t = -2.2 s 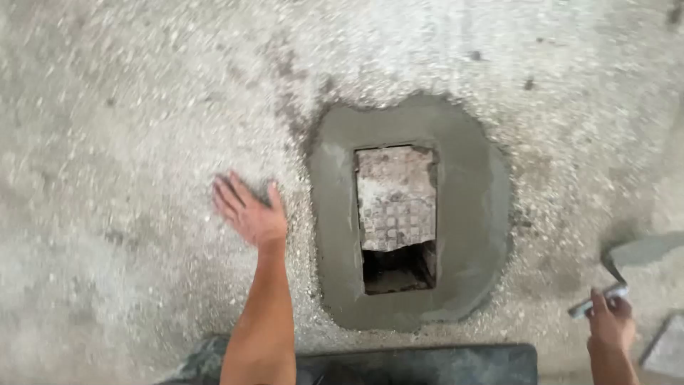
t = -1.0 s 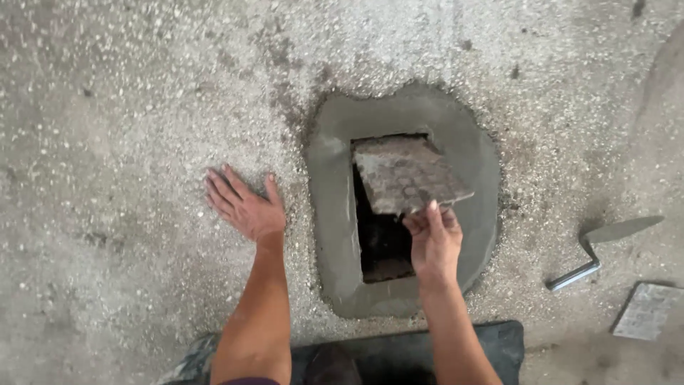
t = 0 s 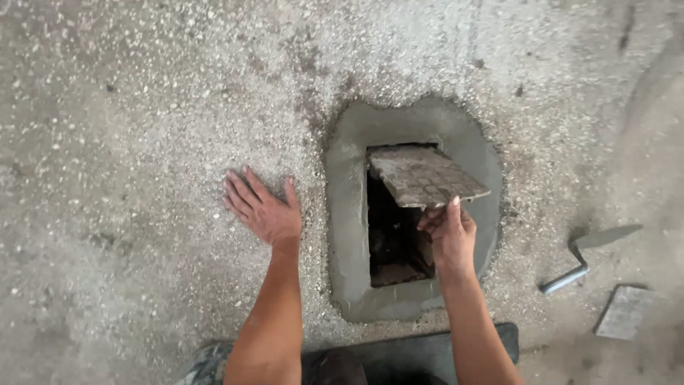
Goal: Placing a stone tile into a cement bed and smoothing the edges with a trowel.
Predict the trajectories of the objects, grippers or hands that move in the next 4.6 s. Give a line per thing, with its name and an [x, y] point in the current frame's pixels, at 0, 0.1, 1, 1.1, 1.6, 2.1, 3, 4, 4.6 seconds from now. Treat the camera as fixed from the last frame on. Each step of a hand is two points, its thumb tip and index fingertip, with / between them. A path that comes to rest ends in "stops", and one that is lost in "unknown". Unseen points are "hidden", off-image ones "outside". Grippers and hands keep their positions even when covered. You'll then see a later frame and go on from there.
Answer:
large broken stone tile: [423, 176] [422, 177] [427, 189] [428, 187] [426, 187] [421, 189] [417, 187] [422, 189] [424, 191]
metal-handled trowel: [586, 245] [586, 245] [586, 245] [586, 245] [585, 241] [501, 154] [444, 148] [454, 145] [513, 160]
left hand: [290, 177]/[242, 166] [289, 178]/[242, 169] [426, 231]/[429, 230] [426, 227]/[430, 229] [426, 228]/[430, 227] [422, 225]/[430, 235] [428, 219]/[435, 229] [425, 226]/[433, 233] [426, 231]/[436, 235]
right hand: [457, 200]/[441, 213] [456, 201]/[440, 213] [545, 265]/[536, 267] [590, 286]/[585, 288] [569, 259]/[571, 261] [506, 195]/[514, 197] [477, 174]/[484, 181] [482, 174]/[488, 179] [519, 197]/[550, 213]

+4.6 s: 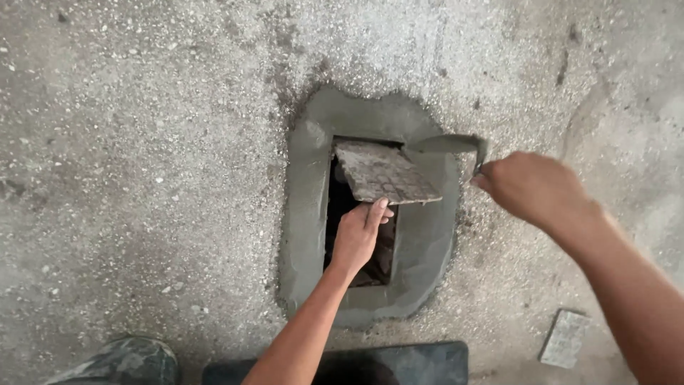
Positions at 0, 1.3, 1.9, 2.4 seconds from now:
metal-handled trowel: [468, 145] [471, 182] [467, 193] [451, 183]
right hand: [472, 179]/[500, 199] [482, 219]/[486, 225] [490, 230]/[488, 231] [470, 217]/[471, 228]

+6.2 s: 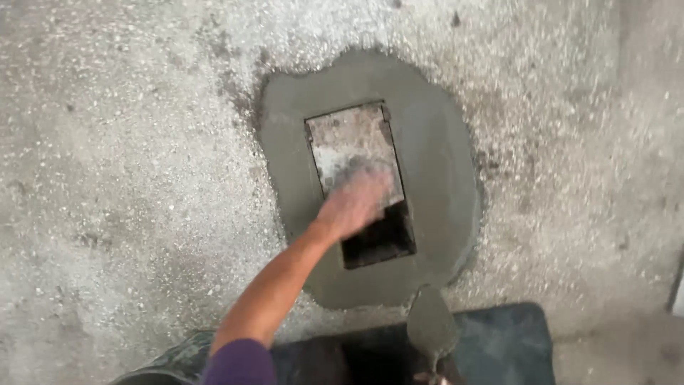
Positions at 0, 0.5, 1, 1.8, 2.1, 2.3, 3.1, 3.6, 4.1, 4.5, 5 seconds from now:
metal-handled trowel: hidden [433, 324] [446, 316] [597, 232] stops
left hand: [383, 211]/[387, 182] [381, 183]/[380, 146] [331, 239]/[332, 210] [196, 158]/[164, 157] [192, 162]/[162, 160] [203, 160]/[163, 159] [204, 160]/[165, 159] [205, 159]/[164, 159] [205, 158]/[166, 158] [191, 159]/[160, 158] [304, 166]/[277, 138]

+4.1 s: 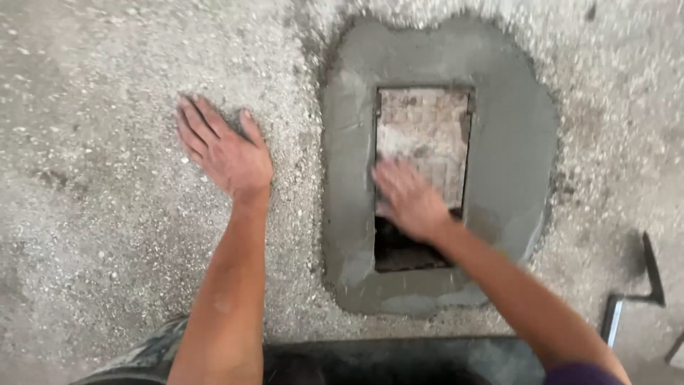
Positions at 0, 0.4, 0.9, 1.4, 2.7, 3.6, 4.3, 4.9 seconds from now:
left hand: [247, 114]/[197, 100] [240, 110]/[190, 98] [383, 154]/[356, 110] [452, 253]/[464, 217] [444, 214]/[468, 189] [465, 167]/[481, 119] [440, 242]/[470, 217] [455, 249]/[478, 220]
right hand: [378, 213]/[374, 176] [573, 229]/[590, 202] [614, 201]/[636, 185] [614, 207]/[635, 191] [622, 204]/[643, 184] [615, 202]/[634, 185] [616, 201]/[636, 186] [611, 201]/[635, 186]

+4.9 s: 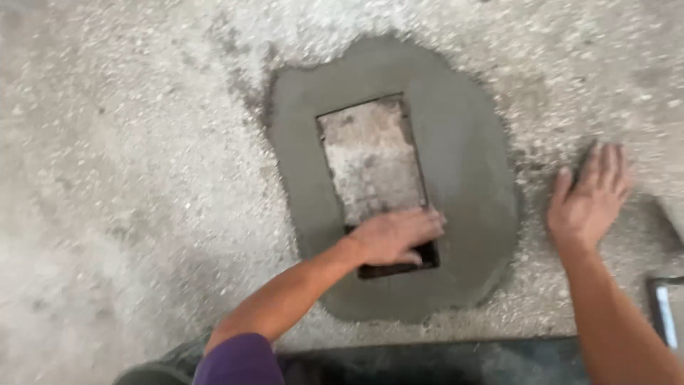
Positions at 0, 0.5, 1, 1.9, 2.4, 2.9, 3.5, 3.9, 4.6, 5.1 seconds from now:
left hand: [419, 242]/[436, 210] [402, 207]/[407, 170] [397, 297]/[420, 261] outside unknown
right hand: [568, 164]/[602, 140] [566, 164]/[596, 140] [570, 162]/[605, 138] [618, 215]/[678, 185] outside outside outside outside outside outside

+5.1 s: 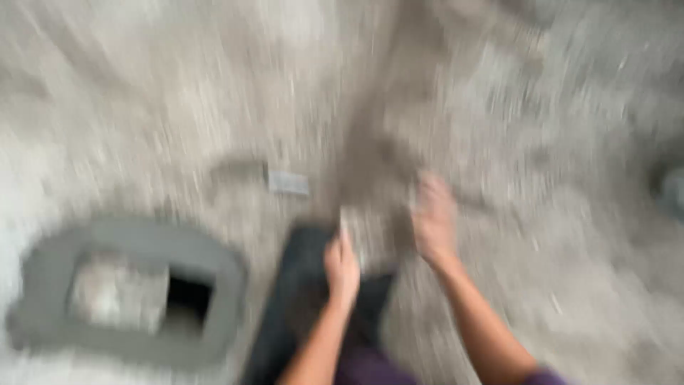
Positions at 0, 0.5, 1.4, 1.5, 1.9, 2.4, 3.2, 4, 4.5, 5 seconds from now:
small broken stone tile: [377, 237] [359, 285] [409, 266] [405, 255] [402, 257] [405, 271] [347, 312] [373, 212] [387, 225] [245, 339]
left hand: [347, 241]/[359, 251] [349, 263]/[357, 264] [384, 233]/[387, 233] [363, 241]/[371, 243] [361, 243]/[372, 243] [345, 257]/[360, 253] [313, 281]/[324, 281] [376, 225]/[381, 219] [391, 241]/[391, 242] [248, 347]/[243, 336]
right hand: [419, 211]/[429, 184] [397, 223]/[418, 197] [416, 210]/[430, 183] [459, 198]/[475, 183] [373, 193]/[389, 164] [337, 211]/[354, 177] [435, 227]/[440, 219] [452, 294]/[438, 298] [426, 261]/[421, 261] [286, 284]/[290, 279]

